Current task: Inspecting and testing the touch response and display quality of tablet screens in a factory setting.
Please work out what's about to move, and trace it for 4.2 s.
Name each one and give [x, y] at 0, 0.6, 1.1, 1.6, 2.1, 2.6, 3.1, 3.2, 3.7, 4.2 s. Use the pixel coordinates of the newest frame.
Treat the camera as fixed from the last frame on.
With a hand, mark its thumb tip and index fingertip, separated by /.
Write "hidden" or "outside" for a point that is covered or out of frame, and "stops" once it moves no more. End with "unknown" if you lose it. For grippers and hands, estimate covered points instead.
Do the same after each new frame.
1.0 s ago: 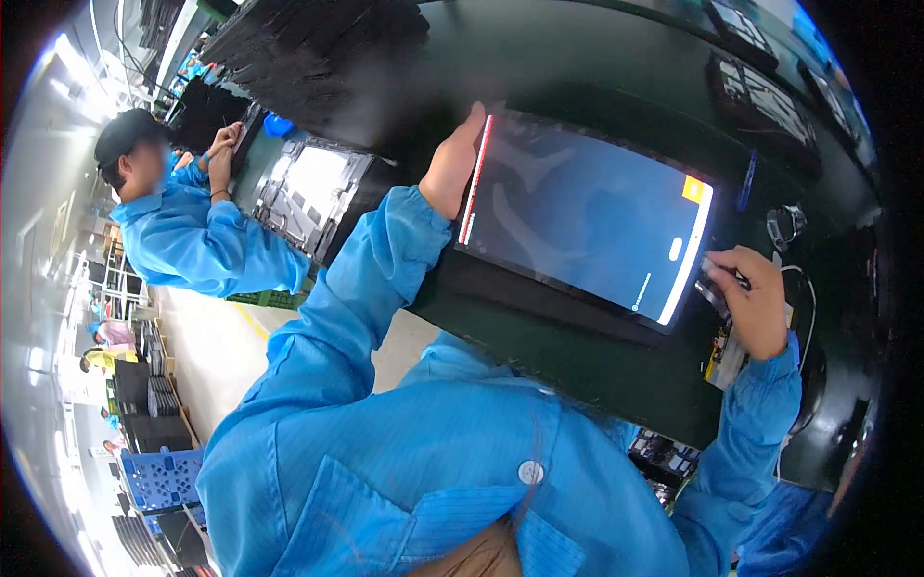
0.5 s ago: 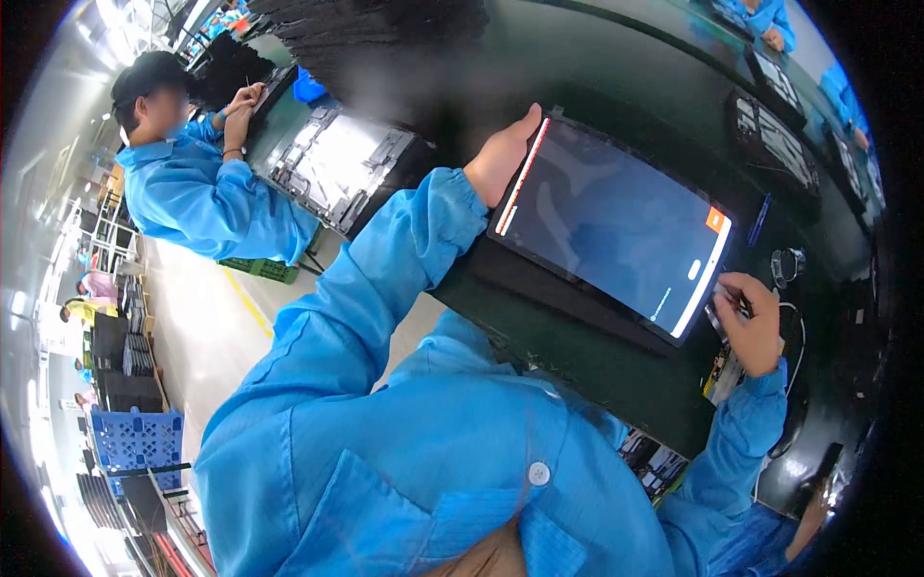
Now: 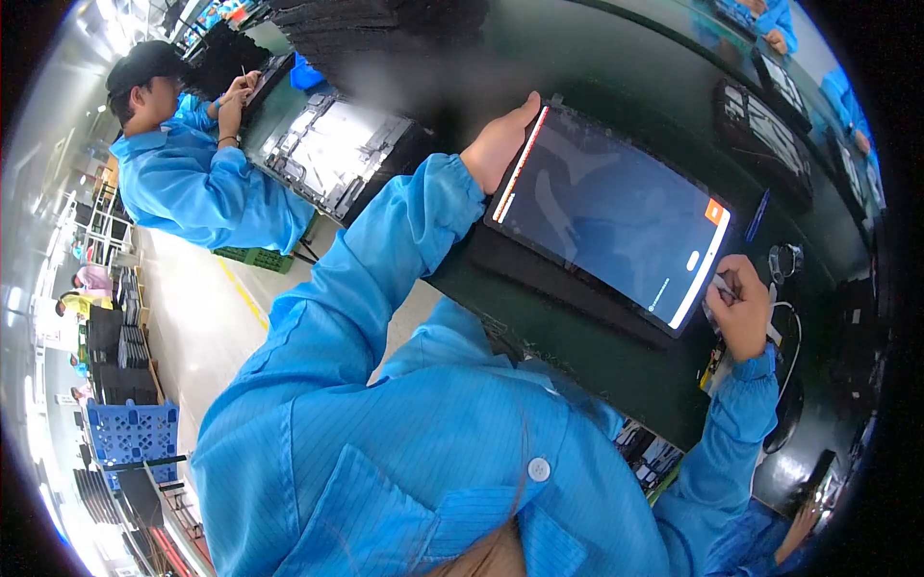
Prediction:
black tablet: [609, 218] [616, 222] [619, 212] [620, 214] [617, 214] [616, 213] [617, 215] [618, 213] [586, 215] [627, 252]
small white label strip: hidden hidden hidden hidden [754, 309] [757, 308] [772, 298] [772, 297] [771, 303] [750, 242]
left hand: [531, 97]/[567, 129] [540, 99]/[575, 133] [542, 95]/[576, 126] [546, 93]/[580, 126] [539, 95]/[569, 128] [537, 96]/[566, 126] [544, 94]/[576, 121] [544, 94]/[579, 121] [554, 177]/[568, 122] [530, 221]/[568, 215]
right hand: [714, 287]/[720, 273] [721, 292]/[725, 275] [752, 253]/[791, 214] [776, 296]/[781, 271] [771, 315]/[768, 314] [772, 317]/[769, 314] [738, 338]/[749, 324] [739, 332]/[751, 321] [755, 333]/[772, 323] [731, 293]/[744, 255]

